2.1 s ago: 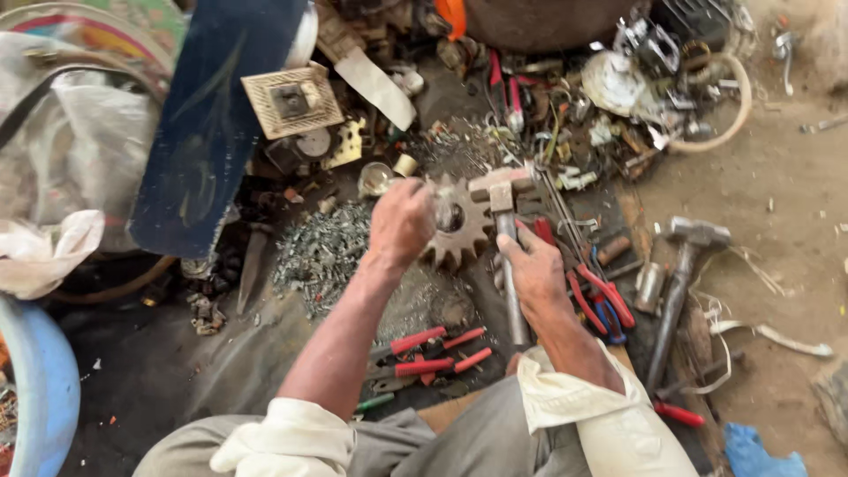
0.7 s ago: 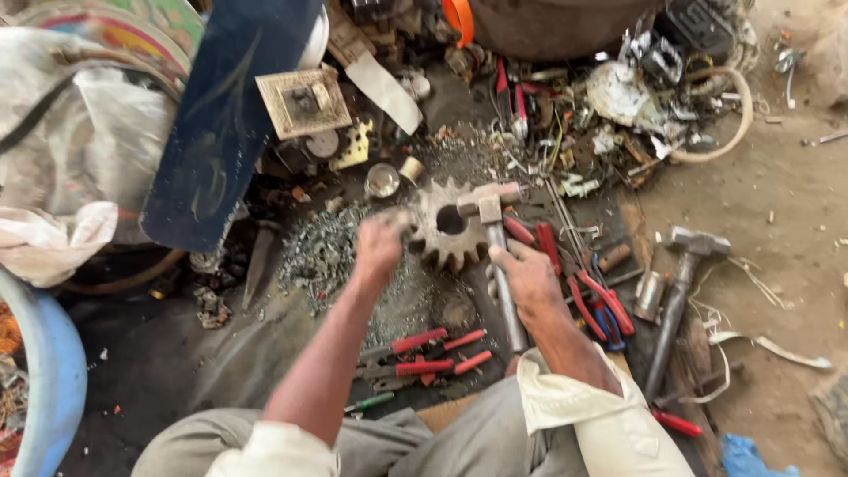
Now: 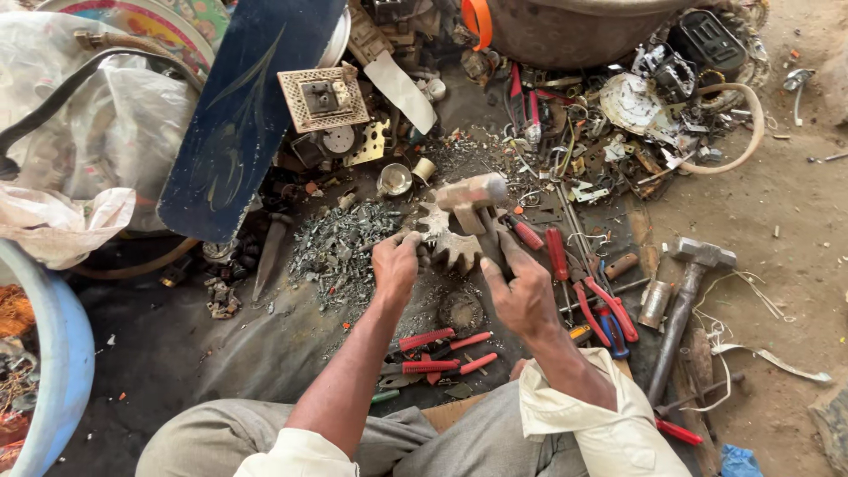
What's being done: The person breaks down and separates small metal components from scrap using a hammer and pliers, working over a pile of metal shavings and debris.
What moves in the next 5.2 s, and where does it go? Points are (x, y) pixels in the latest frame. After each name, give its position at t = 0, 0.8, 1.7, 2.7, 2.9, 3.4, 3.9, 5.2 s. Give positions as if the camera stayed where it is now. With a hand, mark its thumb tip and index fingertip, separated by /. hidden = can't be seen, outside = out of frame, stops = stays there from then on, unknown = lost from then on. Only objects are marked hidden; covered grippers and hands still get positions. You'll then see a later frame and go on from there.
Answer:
hammer with a rusty reddish head and steel handle: (488, 242) (484, 253) (479, 243) (493, 244) (500, 248) (480, 249) (498, 273) (489, 264)
small grey metal component: (423, 236) (430, 231) (423, 236) (431, 238) (423, 239) (422, 236) (406, 242) (428, 261)
left hand: (416, 237)/(422, 238) (422, 244)/(421, 236) (416, 234)/(419, 235) (414, 233)/(414, 233) (415, 233)/(420, 243) (416, 235)/(418, 240) (396, 238)/(403, 240) (405, 262)/(407, 263)
right hand: (486, 259)/(497, 227) (481, 271)/(496, 237) (476, 255)/(487, 228) (488, 258)/(500, 233) (493, 255)/(497, 240) (480, 264)/(491, 235) (487, 281)/(504, 276) (452, 255)/(445, 245)

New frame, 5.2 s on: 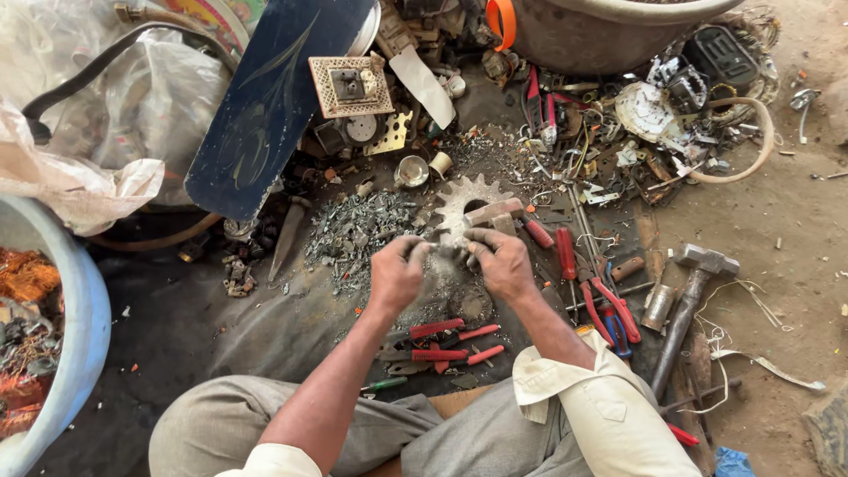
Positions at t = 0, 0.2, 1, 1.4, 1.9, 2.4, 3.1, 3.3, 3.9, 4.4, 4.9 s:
small grey metal component: (447, 249) (443, 244) (445, 243) (442, 255) (426, 248) (448, 254) (444, 244) (420, 240) (417, 235) (418, 241) (435, 248)
left hand: (424, 249)/(426, 250) (422, 243)/(423, 245) (427, 243)/(427, 237) (435, 251)/(428, 237) (412, 235)/(407, 231) (441, 250)/(442, 245) (444, 256)/(439, 233) (430, 246)/(422, 229) (424, 246)/(418, 232) (435, 245)/(434, 236) (436, 251)/(434, 240)
right hand: (471, 245)/(464, 235) (468, 244)/(463, 234) (470, 249)/(466, 242) (446, 274)/(446, 265) (470, 258)/(452, 243) (454, 261)/(451, 259) (482, 234)/(477, 231) (520, 210)/(527, 199) (515, 214)/(524, 209) (509, 224)/(510, 215) (498, 260)/(523, 242)

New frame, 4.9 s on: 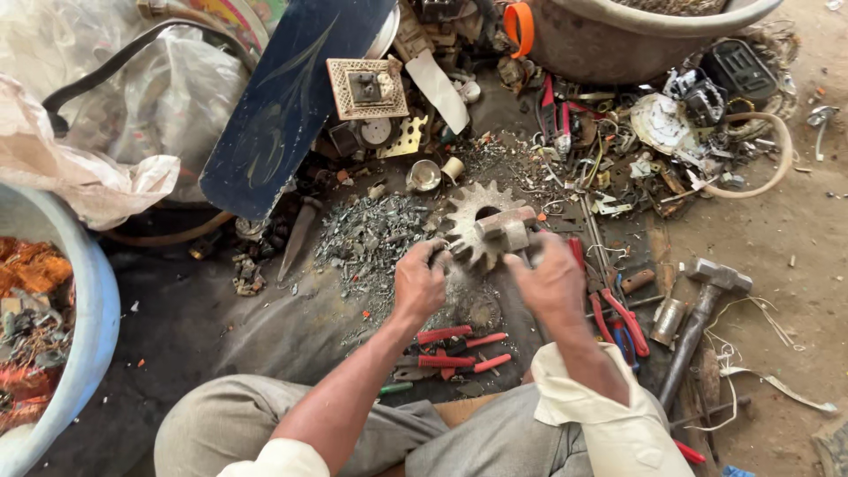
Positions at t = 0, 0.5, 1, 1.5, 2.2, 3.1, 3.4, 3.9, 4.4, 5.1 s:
hammer with a rusty reddish head and steel handle: (525, 265) (508, 261) (502, 245) stops
small grey metal component: (443, 252) (441, 235) (442, 229) (441, 237) (452, 250) (466, 233) (453, 234) (429, 231) (430, 233) (481, 259)
left hand: (443, 255)/(442, 244) (442, 245)/(443, 236) (439, 245)/(443, 241) (451, 241)/(452, 237) (445, 237)/(450, 239) (462, 239)/(466, 236) (449, 230)/(455, 231) (436, 231)/(437, 226) (436, 232)/(437, 228) (470, 257)/(480, 249)
right hand: (505, 265)/(531, 248) (498, 277)/(506, 280) (492, 263)/(515, 256) (492, 263)/(509, 256) (494, 266)/(513, 268) (504, 241)/(516, 233) (504, 230)/(508, 219) (527, 225)/(529, 227) (521, 235)/(532, 232) (498, 250)/(469, 252)

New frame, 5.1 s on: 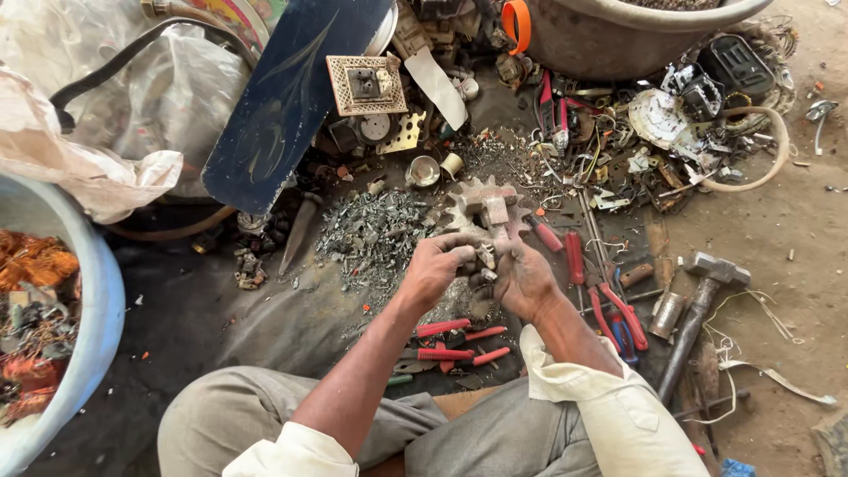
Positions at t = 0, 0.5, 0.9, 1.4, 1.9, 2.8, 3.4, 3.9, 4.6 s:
small grey metal component: (482, 254) (459, 268) (365, 284) (378, 271) (430, 279) (411, 278) hidden hidden hidden
left hand: (471, 252)/(482, 245) (445, 276)/(452, 269) (381, 288)/(380, 279) (393, 271)/(391, 263) (412, 268)/(421, 265) (391, 251)/(411, 270) (111, 245)/(113, 249) (334, 264)/(299, 254) (306, 241)/(300, 237)
right hand: (499, 246)/(471, 248) (470, 273)/(462, 268) (470, 243)/(471, 234) (464, 247)/(468, 243) (441, 259)/(433, 264) (437, 281)/(422, 272) (447, 267)/(442, 253) (428, 278)/(434, 245) (381, 280)/(373, 273)

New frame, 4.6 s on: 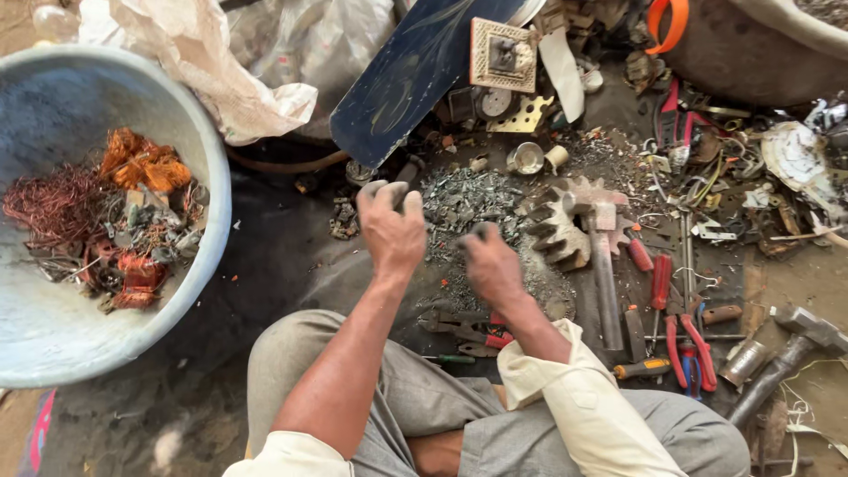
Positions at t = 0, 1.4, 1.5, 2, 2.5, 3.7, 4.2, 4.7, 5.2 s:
handful of small metal fragments: hidden (462, 234) (445, 227) (419, 226) (428, 223) (442, 244) (422, 223) (414, 215) (423, 224)
left hand: (413, 195)/(405, 191) (455, 228)/(461, 230) (443, 214)/(451, 215) (426, 204)/(425, 209) (436, 207)/(437, 217) (449, 224)/(450, 241) (427, 200)/(431, 219) (411, 191)/(421, 211) (411, 193)/(422, 213)
right hand: (466, 249)/(459, 240) (486, 255)/(483, 240) (499, 249)/(496, 235) (477, 256)/(477, 255) (466, 268)/(466, 258) (467, 260)/(469, 253) (476, 262)/(480, 254) (446, 253)/(447, 244) (446, 232)/(448, 223)

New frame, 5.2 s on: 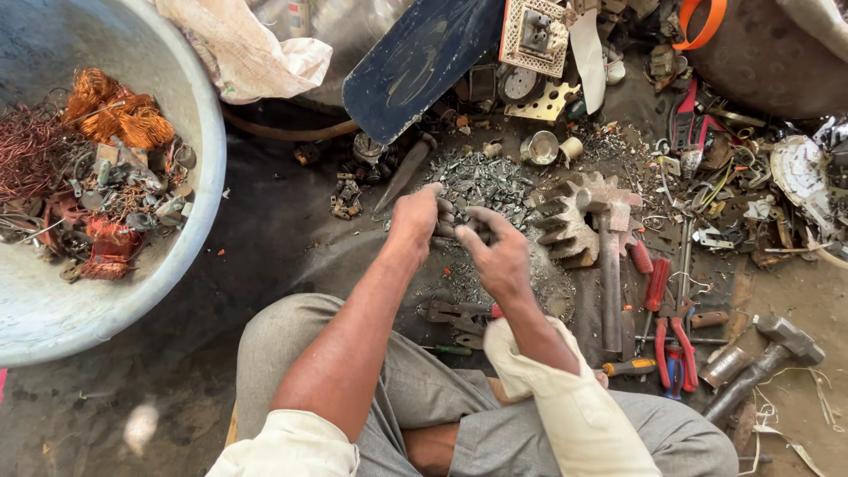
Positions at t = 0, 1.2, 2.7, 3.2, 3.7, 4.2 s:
handful of small metal fragments: (444, 219) (419, 189) (469, 225) (508, 269) (129, 164) hidden
left hand: (434, 183)/(445, 207) (411, 161)/(424, 181) (487, 224)/(480, 232) (503, 267)/(506, 266) (147, 126)/(173, 155) (481, 266)/(482, 262)
right hand: (468, 231)/(469, 221) (543, 222)/(533, 223) (500, 255)/(502, 246) (518, 280)/(523, 272) (524, 262)/(521, 255) (503, 275)/(499, 264)

